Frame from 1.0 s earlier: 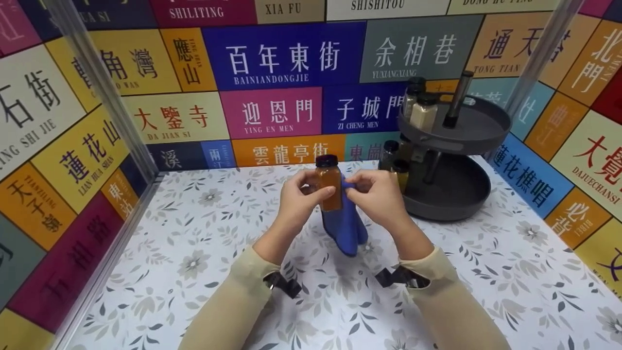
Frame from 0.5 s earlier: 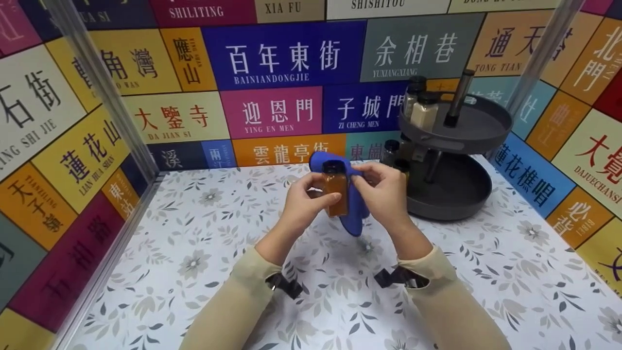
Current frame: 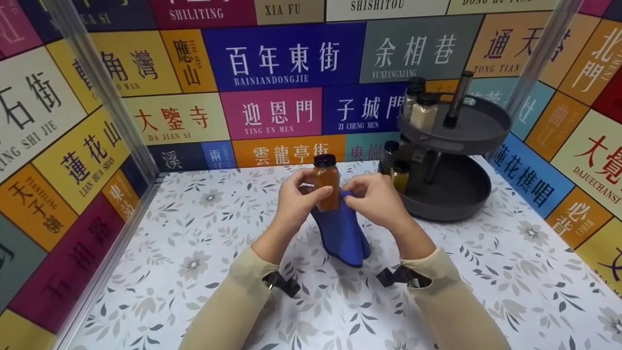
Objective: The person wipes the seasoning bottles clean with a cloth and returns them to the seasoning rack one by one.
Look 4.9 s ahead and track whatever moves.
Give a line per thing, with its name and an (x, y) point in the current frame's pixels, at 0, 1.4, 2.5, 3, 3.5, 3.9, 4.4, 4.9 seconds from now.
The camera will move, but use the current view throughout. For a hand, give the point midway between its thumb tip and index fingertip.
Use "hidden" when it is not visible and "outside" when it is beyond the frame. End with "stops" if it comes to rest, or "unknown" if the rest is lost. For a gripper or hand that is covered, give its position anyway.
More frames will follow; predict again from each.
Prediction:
amber seasoning bottle with black cap: (327, 183) (314, 179) (315, 179) (311, 178) (311, 177) (314, 179) (306, 175) (307, 176)
blue cleaning cloth: (341, 229) (332, 217) (342, 203) (339, 213) (329, 216) (334, 203) (330, 211) (322, 212)
left hand: (333, 175) (320, 169) (321, 168) (319, 167) (319, 167) (322, 168) (314, 165) (315, 162)
right hand: (349, 190) (344, 180) (352, 173) (352, 176) (346, 180) (351, 173) (349, 175) (344, 179)

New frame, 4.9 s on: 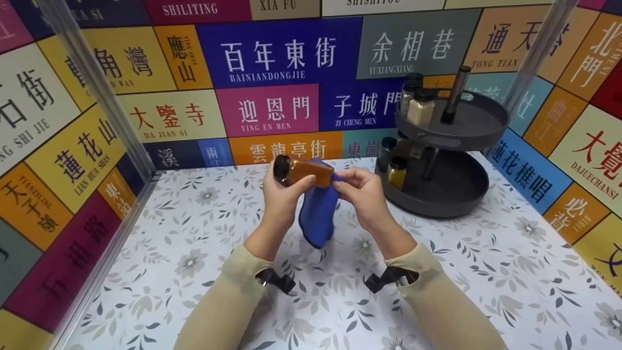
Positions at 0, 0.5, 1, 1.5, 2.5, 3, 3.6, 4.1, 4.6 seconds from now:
amber seasoning bottle with black cap: (303, 173) (309, 176) (303, 173) (301, 171) (305, 174) (299, 170) (319, 182) (328, 192) (358, 182)
blue cleaning cloth: (318, 209) (335, 198) (333, 205) (322, 213) (334, 201) (327, 218) (343, 228) (349, 219) (349, 219)
left hand: (310, 159) (316, 163) (309, 160) (308, 160) (314, 164) (306, 160) (326, 175) (336, 189) (364, 179)
right hand: (340, 176) (348, 167) (349, 169) (340, 177) (348, 169) (341, 181) (379, 199) (433, 197) (429, 199)

